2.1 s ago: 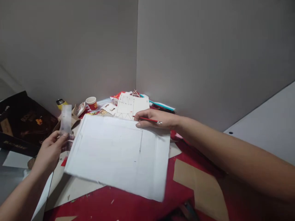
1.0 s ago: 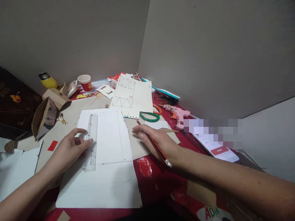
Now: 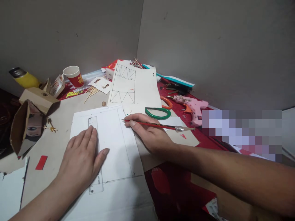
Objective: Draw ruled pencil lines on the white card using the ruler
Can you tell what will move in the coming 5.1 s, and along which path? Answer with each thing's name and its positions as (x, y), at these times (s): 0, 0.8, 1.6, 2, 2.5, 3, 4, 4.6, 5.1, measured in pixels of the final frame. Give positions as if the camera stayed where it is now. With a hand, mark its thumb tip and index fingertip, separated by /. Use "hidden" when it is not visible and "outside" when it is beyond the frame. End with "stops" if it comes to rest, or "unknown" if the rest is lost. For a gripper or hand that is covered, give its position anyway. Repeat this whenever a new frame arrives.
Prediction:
clear plastic ruler: (94, 155) (109, 147) (110, 146) stops
red pencil: (154, 125) (148, 123) (155, 103) (142, 102) (134, 104) (132, 105) (132, 105) (133, 107) (134, 110)
left hand: (107, 150)/(97, 131) (113, 142)/(108, 123) (114, 144)/(111, 123) (113, 144)/(112, 123) (114, 143)/(113, 123) (114, 144)/(112, 122) (114, 144)/(112, 123) stops
right hand: (129, 122)/(125, 122) (125, 122)/(120, 122) (126, 100)/(123, 104) (120, 108)/(121, 107) (117, 111)/(117, 112) (115, 111)/(115, 113) (117, 116)/(117, 118) (118, 121)/(119, 123) (118, 125)/(119, 127)

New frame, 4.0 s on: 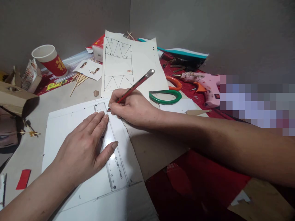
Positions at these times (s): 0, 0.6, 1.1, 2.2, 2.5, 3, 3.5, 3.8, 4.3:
red pencil: (132, 90) (133, 92) (136, 95) (147, 113) (149, 117) (151, 122) (166, 146) (176, 164) (189, 181)
right hand: (114, 107)/(113, 110) (116, 114)/(117, 116) (116, 120)/(118, 121) (124, 134)/(125, 140) (126, 138)/(128, 143) (123, 142)/(128, 146) (134, 162)/(132, 170) (140, 175)/(136, 184) (143, 187)/(144, 195)

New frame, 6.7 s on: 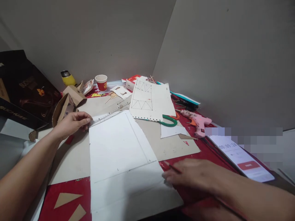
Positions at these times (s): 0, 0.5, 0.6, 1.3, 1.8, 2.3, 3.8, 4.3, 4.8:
clear plastic ruler: (109, 115) (114, 114) (114, 114) (109, 114) (109, 114) (110, 113) hidden (121, 158) (121, 159)
red pencil: (177, 170) (156, 102) (152, 103) (141, 110) (141, 111) (141, 111) (172, 101) (191, 151) (188, 163)
left hand: (95, 121)/(91, 122) (100, 118)/(97, 122) (101, 117)/(100, 118) (103, 113)/(103, 114) (103, 113)/(103, 113) (104, 112)/(104, 111) unknown
right hand: (184, 189)/(167, 175) (136, 99)/(138, 101) (131, 101)/(133, 102) (130, 106)/(128, 107) (131, 105)/(128, 108) (131, 106)/(129, 109) (150, 100)/(147, 99) (161, 138)/(156, 135) (162, 146)/(156, 143)

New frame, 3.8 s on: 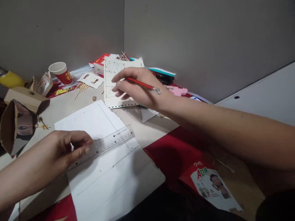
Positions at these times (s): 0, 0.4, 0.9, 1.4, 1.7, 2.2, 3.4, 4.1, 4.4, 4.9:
clear plastic ruler: hidden (99, 167) (102, 164) (99, 167) (100, 167) (100, 166) (96, 170) (95, 170) (94, 171) (84, 153)
red pencil: (141, 83) (169, 136) (168, 148) (165, 149) (165, 150) (167, 198) (137, 192) (137, 191) (140, 192) (171, 154)
right hand: (116, 88)/(112, 88) (137, 130)/(133, 128) (141, 137)/(135, 135) (140, 138)/(135, 135) (141, 139)/(135, 135) (123, 194)/(107, 190) (109, 185)/(102, 186) (110, 185)/(100, 185) (113, 186)/(101, 185) (143, 139)/(138, 135)

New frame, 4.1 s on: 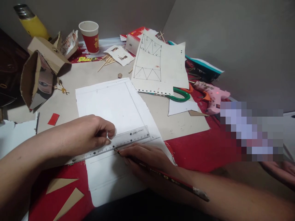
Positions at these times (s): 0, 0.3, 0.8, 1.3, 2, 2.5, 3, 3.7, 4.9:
white card with pencil lines: (119, 139) (119, 139) (119, 139) (125, 142) (130, 120) (133, 130) (134, 134) stops
clear plastic ruler: (113, 144) (112, 144) (110, 122) (106, 114) (93, 104) (102, 114) (108, 119) stops
red pencil: (161, 174) (170, 176) (211, 150) (162, 103) (173, 88) (171, 96) (167, 108) (160, 113) (158, 115)
left hand: (108, 141)/(103, 145) (110, 143)/(103, 146) (115, 121)/(104, 120) (112, 111)/(102, 111) (98, 95)/(91, 93) (103, 103)/(97, 94) (109, 117)/(108, 96) (107, 117)/(106, 97) (109, 118)/(109, 98)
right hand: (128, 161)/(118, 158) (134, 163)/(123, 158) (177, 127)/(169, 122) (151, 101)/(147, 99) (152, 88)/(153, 85) (150, 95)/(150, 93) (150, 99)/(150, 98) (148, 101)/(148, 99) (148, 103)/(148, 100)

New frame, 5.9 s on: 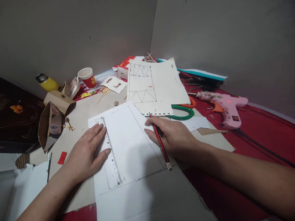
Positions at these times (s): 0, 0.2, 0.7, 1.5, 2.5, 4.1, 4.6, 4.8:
white card with pencil lines: (136, 171) (136, 171) (136, 171) (136, 171) (143, 150) (126, 151) stops
clear plastic ruler: (108, 152) (109, 153) (110, 153) (107, 156) (119, 144) hidden hidden hidden
red pencil: (160, 142) (161, 142) (161, 143) (161, 143) (138, 112) (182, 160) (172, 158) (167, 154)
left hand: (107, 150)/(107, 129) (107, 150)/(106, 129) (108, 151)/(107, 129) (106, 154)/(105, 132) (117, 156)/(107, 130) unknown
right hand: (147, 130)/(146, 127) (147, 130)/(146, 127) (147, 130)/(146, 127) (147, 130)/(147, 128) (138, 105)/(132, 106) (184, 179)/(174, 174) (176, 179)/(165, 169) (172, 174)/(160, 165)

